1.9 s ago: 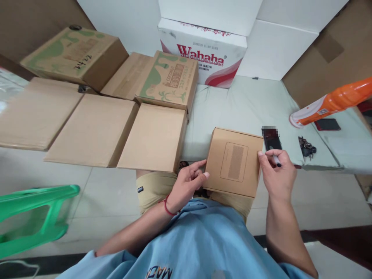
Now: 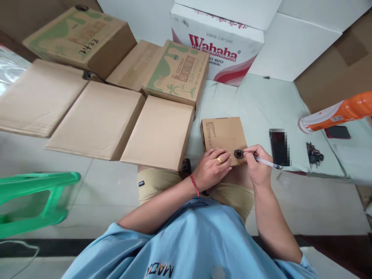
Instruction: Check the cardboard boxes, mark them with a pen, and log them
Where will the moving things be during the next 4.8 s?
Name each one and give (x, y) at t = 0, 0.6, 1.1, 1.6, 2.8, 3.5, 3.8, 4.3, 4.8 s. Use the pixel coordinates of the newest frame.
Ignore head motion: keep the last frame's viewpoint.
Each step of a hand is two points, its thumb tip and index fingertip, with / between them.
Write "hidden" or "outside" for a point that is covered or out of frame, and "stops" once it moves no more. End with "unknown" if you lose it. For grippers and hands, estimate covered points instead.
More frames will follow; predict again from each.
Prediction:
small flat brown box with round black logo: (224, 140) (224, 140) (224, 140) (224, 140) (224, 140) (224, 140) (223, 145) (220, 150) (223, 150)
pen with clear barrel and black grip: (263, 161) (256, 163) (257, 165) (262, 160) (258, 165) (279, 168) (256, 165) (255, 171) (255, 182)
left hand: (232, 167)/(235, 163) (231, 167)/(235, 164) (231, 167)/(234, 164) (231, 167)/(235, 163) (232, 165)/(233, 162) (231, 167)/(234, 163) (218, 178)/(209, 186) (198, 168)/(199, 166) (209, 164)/(200, 153)
right hand: (245, 152)/(244, 153) (243, 153)/(240, 155) (242, 157)/(241, 159) (247, 151)/(245, 153) (242, 155)/(241, 158) (270, 151)/(265, 149) (247, 157)/(251, 151) (245, 161)/(247, 157) (245, 169)/(243, 166)

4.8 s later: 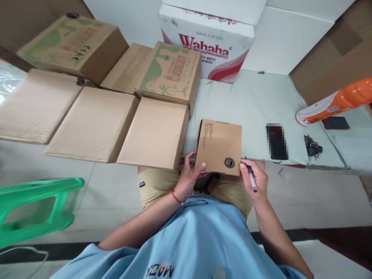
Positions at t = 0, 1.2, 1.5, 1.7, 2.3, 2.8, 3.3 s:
pen with clear barrel and black grip: (251, 176) (243, 126) stops
black smartphone: (277, 142) (276, 140) (276, 145) (275, 145) (242, 161) (242, 160) (261, 146)
left hand: (206, 161)/(198, 152) (213, 170)/(200, 151) (209, 167)/(196, 151) (209, 164)/(196, 149) (213, 161)/(199, 148) (204, 157)/(199, 155) (207, 156)/(206, 158)
right hand: (242, 165)/(240, 162) (266, 146)/(284, 145) (266, 150)/(283, 148) (265, 152)/(282, 150) (230, 172)/(250, 159) (231, 171)/(252, 158) (251, 153)/(268, 148)

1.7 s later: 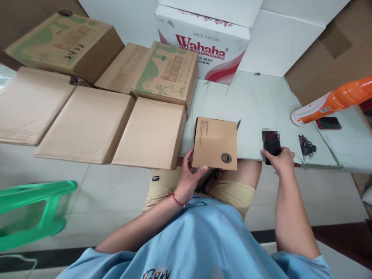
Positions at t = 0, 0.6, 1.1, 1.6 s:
black smartphone: (271, 145) (240, 160) (239, 160) (257, 145)
left hand: (207, 164)/(193, 150) (211, 161)/(197, 149) (201, 157)/(197, 156) (205, 156)/(203, 158)
right hand: (261, 151)/(278, 149) (228, 172)/(247, 159) (228, 170)/(249, 158) (248, 152)/(264, 147)

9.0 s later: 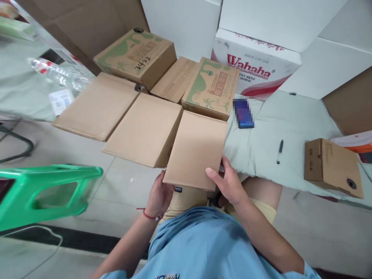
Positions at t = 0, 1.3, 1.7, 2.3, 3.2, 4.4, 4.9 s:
plain taped cardboard box with black corner mark: (196, 150) (232, 175) (242, 171) (282, 187) (274, 175) (284, 204) (268, 202)
left hand: (167, 170)/(176, 171) (214, 191)/(215, 182) (205, 166)/(222, 175) (222, 183)/(237, 176) unknown
right hand: (207, 171)/(212, 153) (279, 213)/(275, 197) (276, 214)/(287, 193) (302, 205)/(305, 182) (289, 214)/(305, 197) (311, 225)/(297, 187) (285, 158)/(277, 154)

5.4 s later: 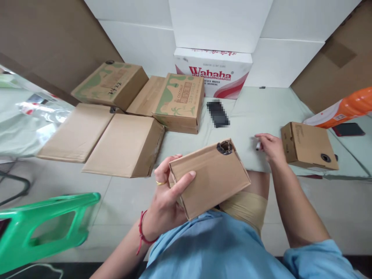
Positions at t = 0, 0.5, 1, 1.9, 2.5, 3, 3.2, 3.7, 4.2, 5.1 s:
pen with clear barrel and black grip: (259, 145) (284, 157) (260, 162) (266, 167) (245, 172) (250, 167) (302, 177) (255, 143) (256, 138) (256, 138)
black smartphone: (218, 114) (218, 114) (218, 114) (218, 114) (218, 114) (218, 114) (218, 114) (218, 114) (215, 111) (284, 154)
plain taped cardboard box with black corner mark: (209, 178) (214, 179) (216, 181) (218, 181) (218, 183) (217, 181) (218, 181) (192, 181) (202, 187) (224, 143)
left hand: (204, 198)/(197, 172) (205, 195)/(200, 172) (205, 195)/(202, 176) (204, 195)/(202, 177) (205, 197)/(201, 179) (205, 196)/(202, 177) (206, 197)/(200, 178) (191, 204)/(171, 176) (187, 205)/(176, 180) (216, 160)/(223, 140)
right hand: (260, 136)/(257, 136) (264, 149)/(254, 145) (241, 156)/(236, 157) (251, 154)/(247, 154) (237, 161)/(233, 159) (244, 155)/(241, 154) (282, 155)/(284, 146) (264, 143)/(261, 138) (211, 119)/(225, 113) (257, 164)/(290, 150)

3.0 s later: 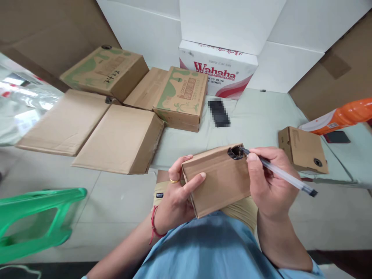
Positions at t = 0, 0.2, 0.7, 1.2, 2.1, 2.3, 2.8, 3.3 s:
pen with clear barrel and black grip: (279, 171) (325, 183) (255, 145) (257, 140) stops
black smartphone: (219, 113) (219, 113) (219, 113) (217, 110) (291, 158) (289, 158) (277, 153) (224, 148)
plain taped cardboard box with black corner mark: (218, 181) (219, 181) (194, 181) (203, 187) (225, 144) (219, 147) (192, 153) (184, 178)
left hand: (207, 195)/(207, 177) (208, 197)/(206, 178) (193, 204)/(177, 175) (189, 205)/(180, 180) (218, 161)/(229, 141) (221, 164)/(230, 146) (197, 178)/(174, 148) (173, 201)/(135, 160)
right hand: (252, 157)/(249, 156) (289, 159)/(290, 150) (262, 145)/(259, 141) (212, 119)/(226, 113) (261, 166)/(293, 154) (255, 168)/(289, 153) (257, 160)/(279, 153) (220, 157)/(231, 151)

